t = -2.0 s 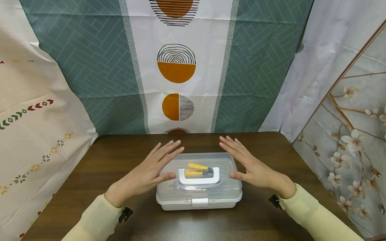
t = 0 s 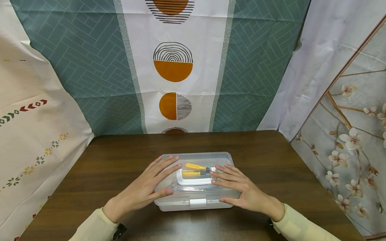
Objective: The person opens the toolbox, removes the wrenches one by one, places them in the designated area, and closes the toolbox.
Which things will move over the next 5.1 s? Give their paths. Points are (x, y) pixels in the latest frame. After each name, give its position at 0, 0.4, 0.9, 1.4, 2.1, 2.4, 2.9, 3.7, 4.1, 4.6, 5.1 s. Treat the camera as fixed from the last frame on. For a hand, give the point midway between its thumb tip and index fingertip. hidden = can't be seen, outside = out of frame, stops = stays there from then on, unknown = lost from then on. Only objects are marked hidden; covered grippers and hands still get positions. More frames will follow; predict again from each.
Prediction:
left hand: (174, 179) (177, 182) (184, 190) (194, 200) (207, 212) unknown

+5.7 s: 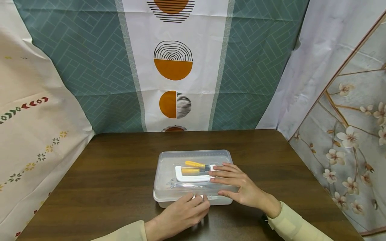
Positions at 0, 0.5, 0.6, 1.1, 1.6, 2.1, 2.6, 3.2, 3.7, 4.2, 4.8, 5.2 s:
left hand: (203, 206) (202, 206) (202, 206) (202, 207) (202, 205) (201, 205) (200, 206) (203, 217) (200, 222) (200, 224) (202, 231) (202, 228)

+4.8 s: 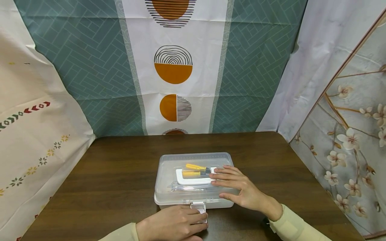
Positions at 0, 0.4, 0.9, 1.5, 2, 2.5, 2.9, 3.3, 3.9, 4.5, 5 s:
left hand: (203, 235) (203, 232) (203, 230) (201, 217) (186, 196) (175, 191) (172, 190) (172, 190) (172, 181) (168, 178) (166, 182)
right hand: (214, 191) (214, 191) (213, 190) (214, 191) (215, 191) (216, 190) (216, 191) (216, 190) (217, 179) (216, 172) (217, 167)

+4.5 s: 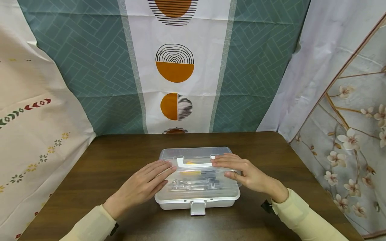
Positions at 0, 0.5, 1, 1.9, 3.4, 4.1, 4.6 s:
left hand: (169, 176) (167, 181) (166, 178) (165, 173) (165, 168) (165, 162) (165, 161)
right hand: (217, 170) (218, 166) (217, 164) (225, 159) (229, 170) stops

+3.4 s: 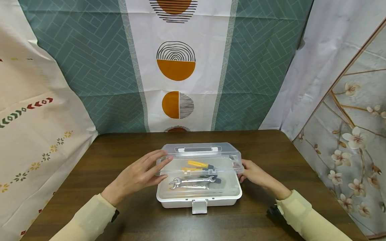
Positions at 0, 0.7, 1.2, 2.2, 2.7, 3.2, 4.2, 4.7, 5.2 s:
white plastic toolbox with clear lid: (200, 172) (199, 171) (199, 171) (199, 168) (199, 166) (199, 165) (198, 163) stops
left hand: (166, 167) (166, 161) (166, 160) (163, 150) (164, 143) (162, 139) (161, 133) (161, 128) (158, 128)

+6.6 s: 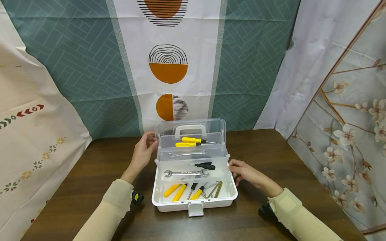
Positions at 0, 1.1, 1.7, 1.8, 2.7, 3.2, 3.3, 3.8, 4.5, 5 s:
left hand: (155, 139) (156, 141) (158, 144) (158, 144) (159, 146) (160, 147) (160, 147) (159, 147) (158, 146) (155, 140)

